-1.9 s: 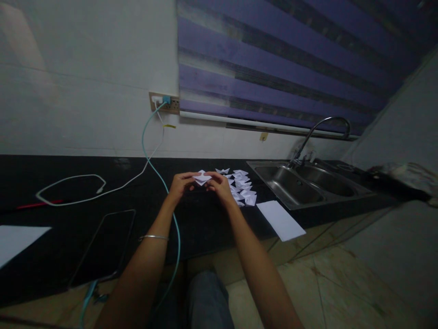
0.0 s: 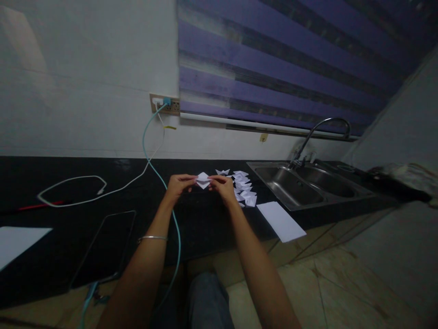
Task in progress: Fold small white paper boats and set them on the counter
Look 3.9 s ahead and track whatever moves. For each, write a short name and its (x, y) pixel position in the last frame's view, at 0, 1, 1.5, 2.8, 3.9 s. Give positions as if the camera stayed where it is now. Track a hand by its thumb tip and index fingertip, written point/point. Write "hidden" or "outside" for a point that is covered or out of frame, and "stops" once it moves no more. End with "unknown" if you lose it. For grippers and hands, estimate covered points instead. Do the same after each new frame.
left hand: (198, 182)/(198, 179) (201, 180)/(198, 180) (199, 179)/(197, 173) (206, 182)/(206, 184) (200, 179)/(196, 189)

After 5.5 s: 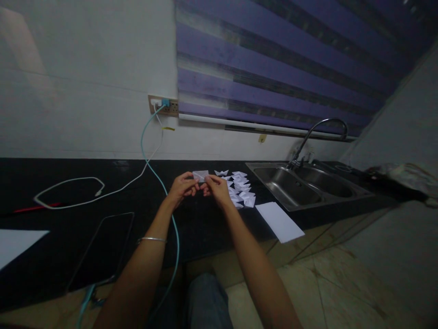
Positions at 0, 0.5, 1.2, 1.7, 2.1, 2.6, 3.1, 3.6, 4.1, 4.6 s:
left hand: (200, 180)/(198, 179) (199, 178)/(199, 176) (199, 177)/(196, 181) (199, 177)/(197, 175) (201, 178)/(197, 176) (206, 182)/(205, 185) (200, 177)/(197, 188) (198, 176)/(194, 190) (203, 180)/(200, 191) (201, 180)/(197, 188)
right hand: (206, 178)/(202, 179) (206, 178)/(203, 176) (205, 180)/(203, 181) (205, 180)/(209, 173) (205, 180)/(208, 179) (204, 181)/(206, 180) (204, 180)/(205, 180) (204, 180)/(206, 180) (202, 182)/(205, 178) (197, 187)/(200, 186)

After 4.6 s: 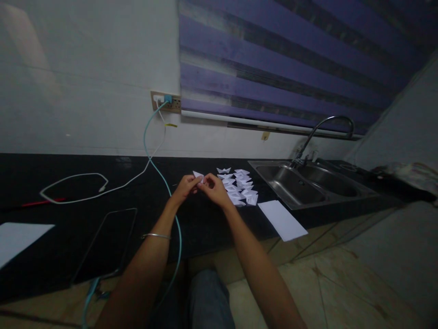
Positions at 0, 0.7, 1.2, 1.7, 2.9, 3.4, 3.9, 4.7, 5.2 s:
folded white paper boat: (199, 177) (202, 176) (203, 178) (203, 179) (203, 181) (205, 179) (205, 179) (205, 186) (204, 185)
left hand: (203, 177)/(200, 186) (204, 178)/(206, 177) (205, 181)/(207, 183) (206, 181)/(209, 181) (202, 183)/(203, 172) (204, 182)/(206, 174) (205, 175)/(206, 178) (212, 187)/(208, 199) (213, 186)/(206, 201)
right hand: (200, 184)/(203, 184) (202, 182)/(200, 184) (200, 186)/(199, 188) (201, 186)/(200, 185) (205, 184)/(206, 188) (211, 181)/(210, 174) (211, 180)/(205, 176) (205, 181)/(205, 181) (205, 177)/(205, 181)

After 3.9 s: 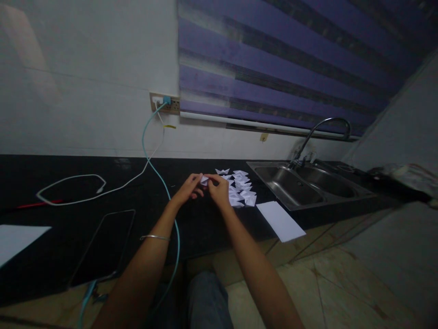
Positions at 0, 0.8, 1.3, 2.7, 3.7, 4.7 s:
left hand: (203, 176)/(205, 179) (210, 188)/(207, 200) (212, 187)/(205, 202) (201, 181)/(202, 176) (201, 177)/(200, 172) (198, 177)/(199, 174)

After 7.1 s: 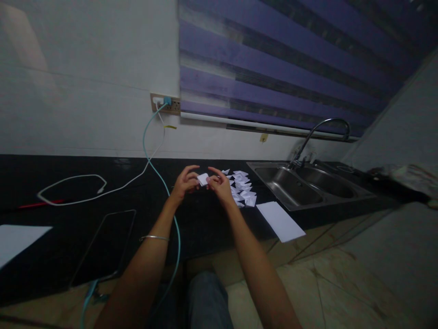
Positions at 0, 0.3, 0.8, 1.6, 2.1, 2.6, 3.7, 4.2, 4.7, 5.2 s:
left hand: (200, 181)/(200, 170) (202, 183)/(203, 176) (201, 183)/(202, 177) (202, 177)/(199, 175) (204, 179)/(200, 174) (206, 180)/(204, 184) (197, 173)/(197, 175) (200, 174)/(201, 175) (205, 179)/(202, 179) (209, 186)/(208, 186)
right hand: (207, 180)/(208, 170) (207, 179)/(207, 177) (205, 179)/(203, 178) (205, 179)/(206, 174) (207, 178)/(206, 182) (206, 178)/(206, 183) (203, 181)/(204, 178) (210, 177)/(209, 174) (207, 177)/(204, 181) (206, 180)/(205, 180)

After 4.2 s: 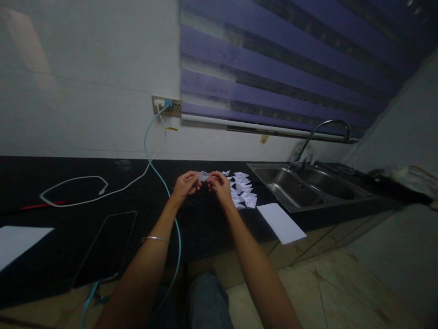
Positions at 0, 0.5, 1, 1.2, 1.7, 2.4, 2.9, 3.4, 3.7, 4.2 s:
folded white paper boat: (203, 176) (202, 179) (204, 186) (205, 185) (203, 185) (205, 182) stops
left hand: (201, 176)/(201, 177) (206, 181)/(203, 180) (210, 188)/(209, 188) (207, 183)/(205, 187) (203, 179)/(202, 186) (209, 184)/(206, 181) (204, 180)/(197, 172) (204, 182)/(199, 180) (200, 173)/(202, 181) (199, 175)/(201, 178)

